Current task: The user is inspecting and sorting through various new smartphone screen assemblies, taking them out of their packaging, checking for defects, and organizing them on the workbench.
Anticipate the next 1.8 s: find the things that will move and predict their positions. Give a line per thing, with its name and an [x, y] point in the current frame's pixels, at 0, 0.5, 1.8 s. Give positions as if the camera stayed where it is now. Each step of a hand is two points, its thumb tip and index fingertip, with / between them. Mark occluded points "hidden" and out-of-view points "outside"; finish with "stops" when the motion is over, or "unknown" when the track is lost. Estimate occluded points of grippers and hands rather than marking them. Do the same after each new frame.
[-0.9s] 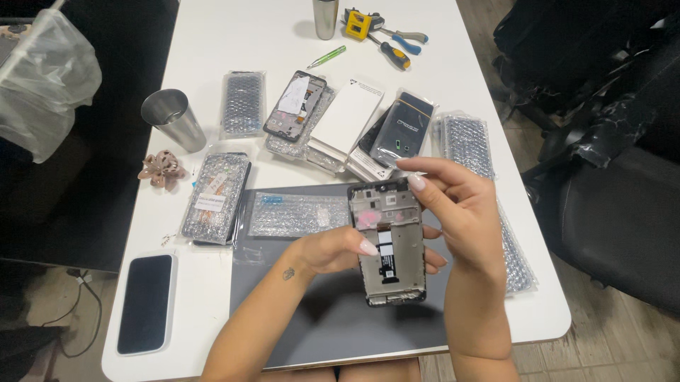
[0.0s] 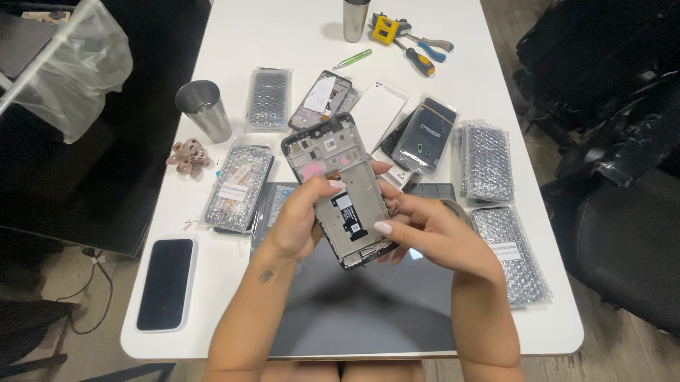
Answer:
smartphone screen assembly with metal frame and pink sticker: [342, 192] [347, 216] [347, 206]
left hand: [341, 189]/[386, 164] [328, 175]/[379, 189] [316, 188]/[369, 198]
right hand: [374, 226]/[357, 217] [362, 256]/[349, 256] [370, 237]/[348, 241]

